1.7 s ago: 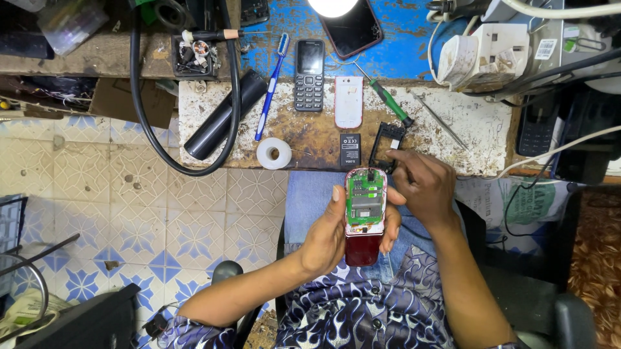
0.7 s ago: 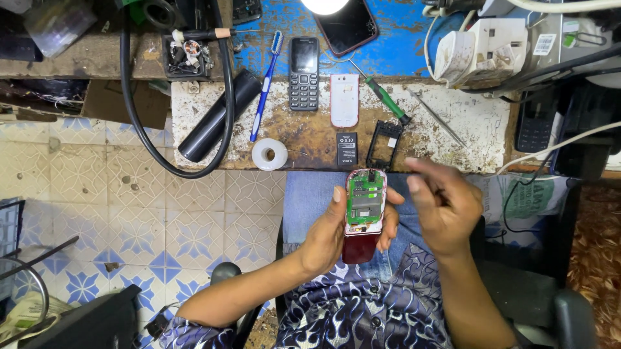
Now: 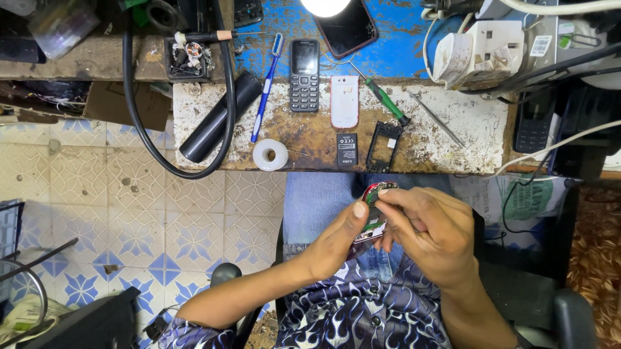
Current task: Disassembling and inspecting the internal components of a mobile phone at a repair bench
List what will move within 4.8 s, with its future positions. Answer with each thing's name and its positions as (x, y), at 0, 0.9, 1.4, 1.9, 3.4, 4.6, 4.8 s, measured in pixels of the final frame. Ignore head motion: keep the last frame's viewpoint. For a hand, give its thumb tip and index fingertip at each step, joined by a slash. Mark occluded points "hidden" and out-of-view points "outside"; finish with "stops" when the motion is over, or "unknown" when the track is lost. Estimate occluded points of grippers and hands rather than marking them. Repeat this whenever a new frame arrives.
red flip phone with exposed circuit board: (372, 215) (371, 221) (363, 214) (358, 209) (365, 209) (347, 223) (328, 234)
left hand: (367, 204)/(399, 216) (362, 199)/(391, 248) (347, 187)/(397, 212) (343, 194)/(381, 179) (348, 193)/(384, 197) (321, 204)/(371, 197) (304, 202)/(347, 191)
right hand: (380, 201)/(380, 193) (381, 198)/(383, 198) (422, 207)/(404, 178) (398, 203)/(407, 192) (393, 205)/(384, 191) (380, 259)/(384, 239) (369, 279)/(369, 268)

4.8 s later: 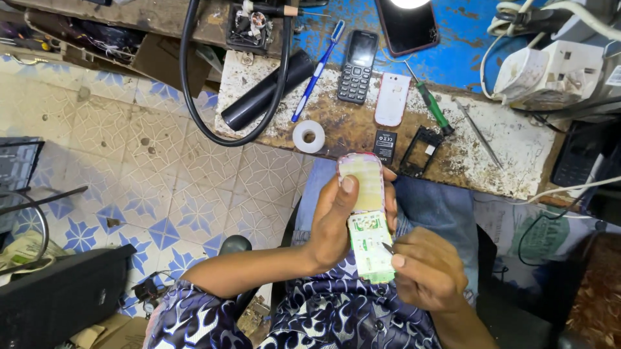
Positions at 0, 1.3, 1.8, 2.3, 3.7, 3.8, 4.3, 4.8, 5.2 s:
red flip phone with exposed circuit board: (367, 215) (345, 193) (331, 174) (334, 172) (339, 180) stops
small metal pry bit: (388, 248) hidden (369, 249) (374, 244) hidden hidden hidden hidden hidden
left hand: (353, 179)/(393, 179) (356, 164)/(363, 151) (349, 152)/(355, 144) (348, 146)/(352, 137) (356, 154)/(350, 138) stops
right hand: (396, 269)/(398, 258) (387, 251)/(392, 237) (378, 260)/(381, 251) (383, 251)/(391, 249) (367, 247)/(368, 242) stops

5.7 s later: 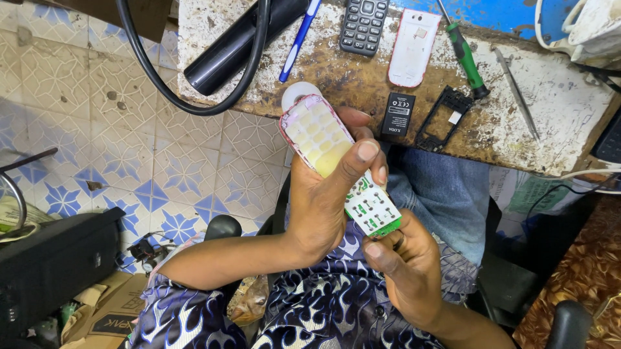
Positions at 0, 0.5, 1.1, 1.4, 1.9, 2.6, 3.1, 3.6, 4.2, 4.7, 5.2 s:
left hand: (372, 146)/(366, 121) (370, 145)/(365, 121) (371, 144)/(364, 121) (372, 143)/(365, 120) (371, 142)/(365, 117) (372, 139)/(366, 117) (374, 140)/(367, 118) (374, 140)/(367, 118) (363, 137)/(366, 119) stops
right hand: (372, 246)/(380, 239) (371, 245)/(377, 235) (372, 244)/(375, 231) (374, 243)/(371, 226) (379, 240)/(364, 216) (384, 239)/(367, 223) (384, 239)/(366, 219) (382, 239)/(368, 224) (380, 240)/(373, 233) (375, 241)/(366, 229) (376, 242)/(363, 223)

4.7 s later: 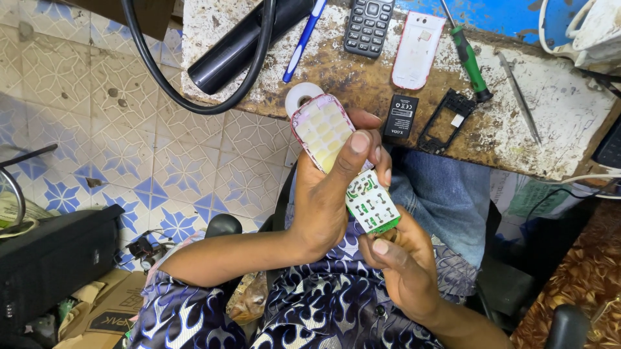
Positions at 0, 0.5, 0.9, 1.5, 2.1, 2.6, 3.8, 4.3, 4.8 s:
red flip phone with exposed circuit board: (349, 167) (350, 166) (351, 152) (350, 136) (351, 147) (343, 140) stops
left hand: (364, 140)/(374, 123) (365, 137)/(376, 124) (364, 118)/(375, 110) (358, 95)/(367, 93) (358, 105)/(368, 102) (341, 98)/(357, 96) stops
right hand: (377, 242)/(368, 229) (377, 243)/(364, 223) (384, 238)/(374, 232) (486, 140)/(500, 109) (501, 136)/(498, 121) (503, 139)/(491, 130) (500, 137)/(487, 130) stops

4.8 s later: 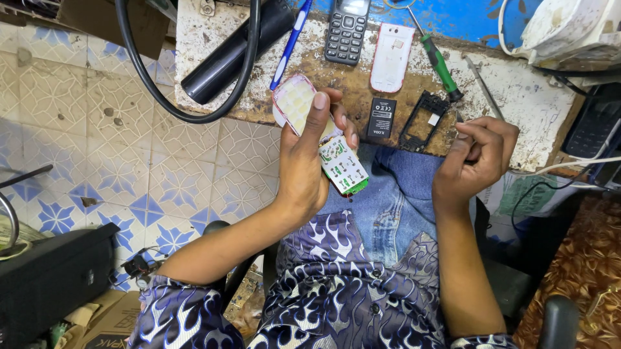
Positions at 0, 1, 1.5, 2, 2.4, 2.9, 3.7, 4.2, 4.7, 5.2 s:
red flip phone with exposed circuit board: (325, 137) (328, 139) (330, 140) (331, 141) (333, 141) (333, 141) (334, 142) (334, 143) (341, 146) (358, 182)
left hand: (323, 99)/(336, 99) (321, 100)/(341, 101) (324, 100)/(345, 103) (326, 100)/(346, 103) (327, 101)/(348, 104) (329, 102)/(349, 105) (329, 102)/(350, 105) (329, 102)/(351, 105) (340, 109)/(358, 111) (362, 149)/(374, 151)
right hand: (470, 134)/(458, 128) (469, 134)/(457, 128) (469, 132)/(457, 129) (470, 135)/(456, 128) (470, 134)/(456, 129) (470, 134)/(456, 128) (469, 134)/(456, 128) (469, 134)/(456, 128) (479, 140)/(474, 133) (371, 207)/(359, 213)

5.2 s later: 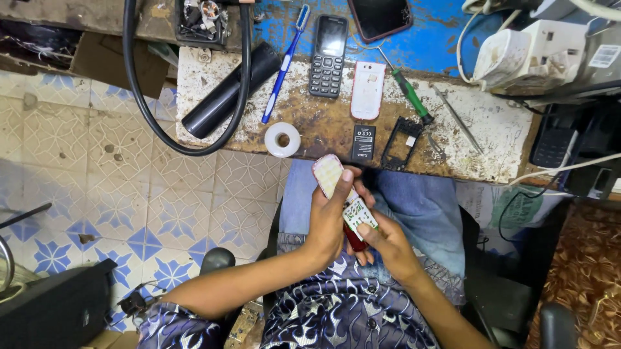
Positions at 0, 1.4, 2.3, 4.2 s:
red flip phone with exposed circuit board: (347, 202) (331, 150) (321, 121) (311, 133)
left hand: (348, 171)/(360, 172) (301, 166)/(299, 155) (339, 174)/(323, 162) (315, 178)/(312, 176)
right hand: (362, 225)/(351, 231) (337, 197)/(330, 184) (333, 178)/(327, 180) (473, 208)/(486, 175)

